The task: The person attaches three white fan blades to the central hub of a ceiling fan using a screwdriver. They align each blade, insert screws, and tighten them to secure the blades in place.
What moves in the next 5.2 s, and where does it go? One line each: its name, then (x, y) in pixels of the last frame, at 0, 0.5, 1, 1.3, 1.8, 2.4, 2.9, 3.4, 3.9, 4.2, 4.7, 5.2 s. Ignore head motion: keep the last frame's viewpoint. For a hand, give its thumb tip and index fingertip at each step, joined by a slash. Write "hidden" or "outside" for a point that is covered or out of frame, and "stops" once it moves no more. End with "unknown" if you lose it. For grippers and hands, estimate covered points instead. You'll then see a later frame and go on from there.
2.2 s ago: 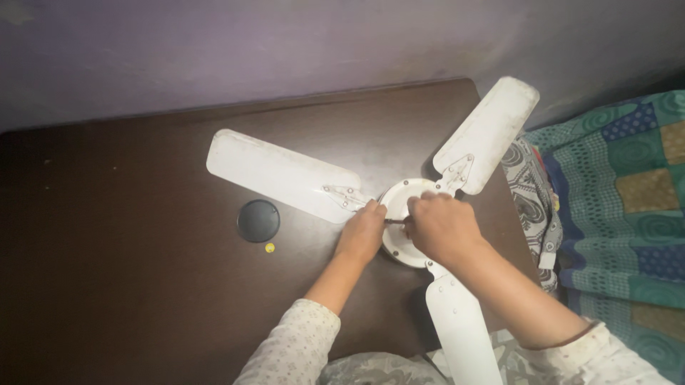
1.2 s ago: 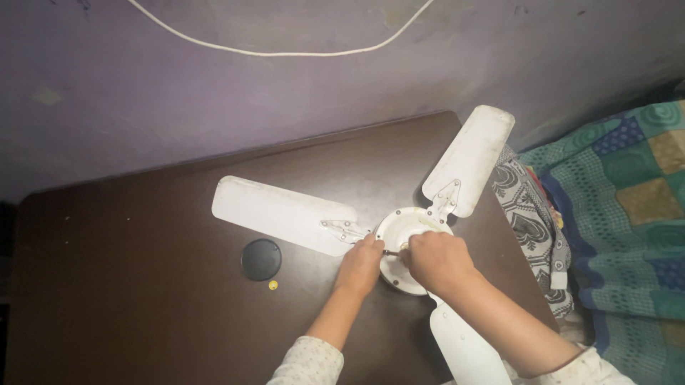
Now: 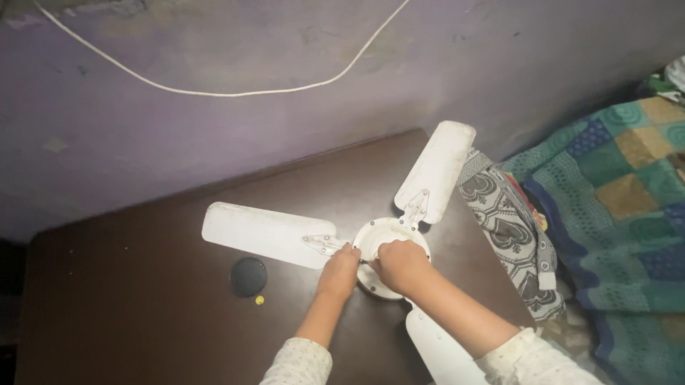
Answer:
black-handled screwdriver: (369, 262) (373, 261) (394, 235) (380, 226) (368, 220) (370, 213) (371, 213) (370, 214) (370, 212) (369, 213) (373, 214) (379, 213)
left hand: (350, 264)/(355, 259) (357, 265)/(357, 262) (360, 260)/(354, 251) (355, 264)/(354, 258) (354, 266)/(353, 264) (356, 268)/(355, 263) (351, 266)/(351, 264) (352, 273)/(356, 267) (343, 265)/(341, 275) (312, 276)/(313, 277) (258, 279)/(250, 278) (302, 275)/(312, 228)
right hand: (374, 265)/(388, 263) (381, 265)/(390, 261) (401, 243)/(406, 239) (385, 239)/(395, 230) (373, 233)/(385, 229) (373, 226)/(385, 224) (372, 226)/(384, 226) (371, 225)/(382, 225) (372, 225)/(383, 224) (372, 225)/(383, 223) (374, 225)/(386, 226) (380, 226)/(391, 225)

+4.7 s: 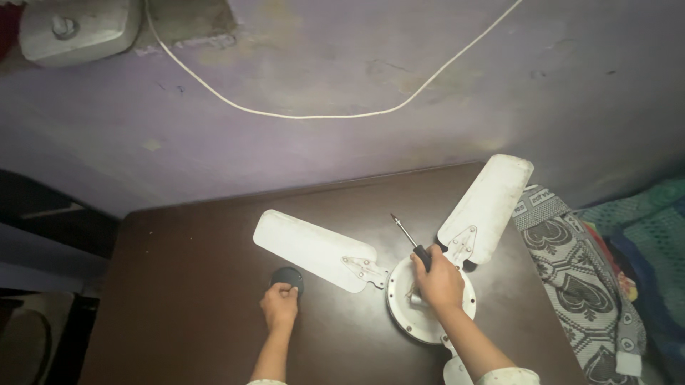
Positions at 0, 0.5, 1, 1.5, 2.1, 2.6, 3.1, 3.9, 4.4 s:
white fan blade: (317, 250) (313, 252) (312, 253) (311, 254) (302, 255) (311, 271) stops
left hand: (295, 287)/(288, 285) (335, 292)/(352, 247) (335, 287)/(367, 244) (348, 255)/(363, 235) (348, 284)/(366, 246) (357, 293)/(370, 255) (359, 293)/(372, 255) stops

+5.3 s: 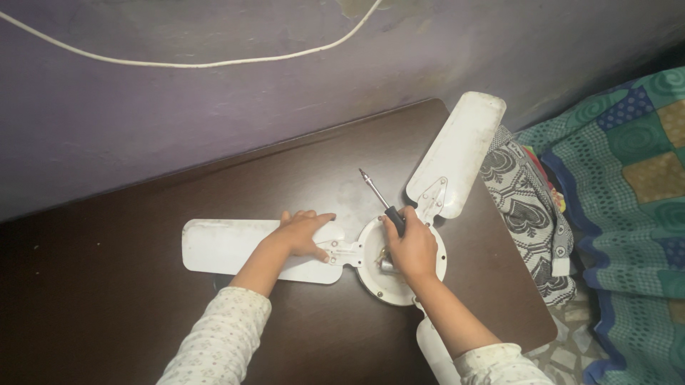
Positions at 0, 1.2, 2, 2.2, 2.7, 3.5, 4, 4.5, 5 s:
black-handled screwdriver: (386, 205) (384, 204) (382, 204) (382, 204) (387, 202) (346, 307) (346, 312) stops
white fan blade: (267, 251) (272, 245) (272, 245) (272, 245) (272, 245) (272, 245) (272, 245) (258, 234) (264, 239)
small metal screw: hidden hidden hidden hidden hidden (309, 272) (341, 292) (361, 281) (380, 253)
left hand: (326, 265)/(332, 217) (228, 273)/(225, 273) (242, 280)/(236, 279) (256, 277)/(252, 274) (349, 257)/(347, 250) (319, 270)/(319, 261) (341, 295)/(345, 293) (314, 251)/(320, 257) (325, 259)/(322, 251)
right hand: (384, 218)/(398, 222) (385, 217)/(398, 216) (382, 218)/(397, 216) (382, 217)/(397, 216) (385, 216)/(400, 218) (354, 316)/(358, 306) (342, 301)/(339, 284) (363, 285)/(364, 276) (388, 256)/(387, 246)

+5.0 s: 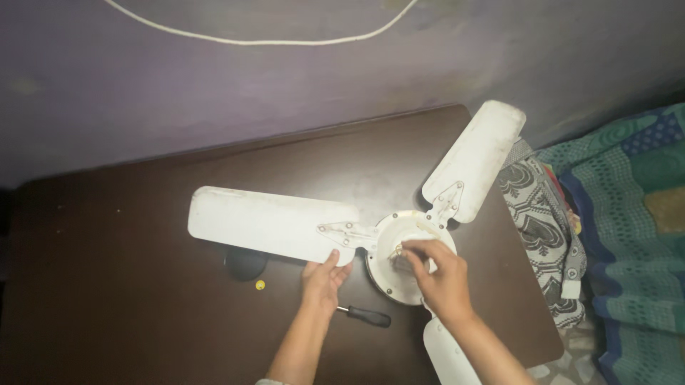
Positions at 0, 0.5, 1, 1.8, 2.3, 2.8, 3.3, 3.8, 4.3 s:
white fan blade: (277, 226) (281, 247) (285, 246) (284, 241) (284, 237) stops
small metal screw: (398, 249) (395, 233) (398, 225) stops
left hand: (336, 252)/(332, 243) (341, 266)/(337, 258) (342, 267)/(336, 256) (341, 263)/(332, 251) stops
right hand: (406, 253)/(406, 243) (398, 238)/(400, 230) (401, 229)/(402, 222) stops

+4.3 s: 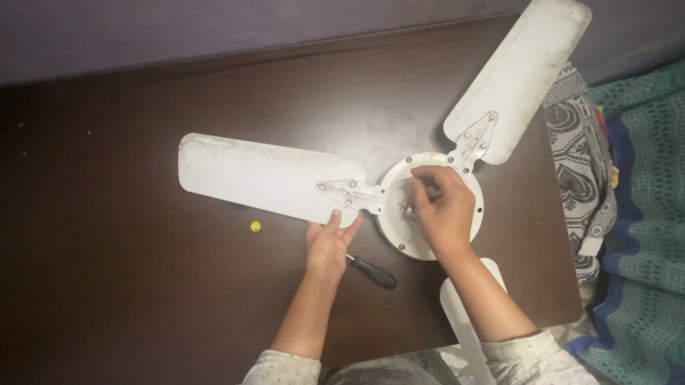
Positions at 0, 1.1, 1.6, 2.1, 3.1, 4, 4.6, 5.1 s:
black-handled screwdriver: (364, 266) (364, 266) (364, 266) (364, 266) (364, 266) (367, 264) (408, 262) (413, 218)
small metal screw: (411, 175) (419, 165) (416, 168) (416, 172) hidden (380, 206) stops
right hand: (413, 181)/(416, 173) (418, 170)/(423, 164) (418, 174)/(422, 169) (417, 178)/(421, 171) (386, 213)/(380, 202) (373, 266)/(378, 255) (424, 286)/(411, 256) (438, 234)/(421, 212)

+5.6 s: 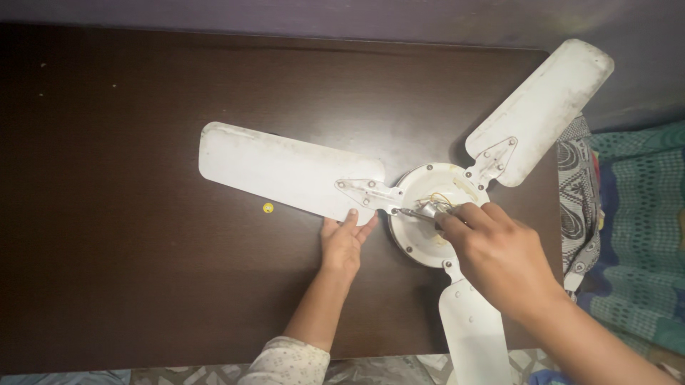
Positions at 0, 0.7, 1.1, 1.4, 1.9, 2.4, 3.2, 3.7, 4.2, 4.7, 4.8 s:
black-handled screwdriver: (433, 220) (432, 220) (420, 211) (413, 203) (420, 209) (419, 208) (417, 211) (422, 210) (415, 212) stops
left hand: (354, 212)/(346, 197) (355, 211)/(347, 197) (354, 210)/(346, 197) (355, 210)/(346, 196) (355, 210)/(348, 195) (355, 209)/(348, 196) (355, 208)/(349, 194) (356, 207)/(351, 194) (361, 221)/(353, 231) (390, 214)/(396, 209) (388, 214)/(395, 212)
right hand: (464, 243)/(444, 220) (465, 243)/(437, 213) (424, 231)/(432, 201) (425, 208)/(422, 190) (426, 218)/(432, 197) (419, 215)/(453, 212) (438, 232)/(437, 203) (420, 223)/(431, 196) (408, 214)/(442, 204) (440, 228)/(434, 207) (431, 232)/(430, 208)

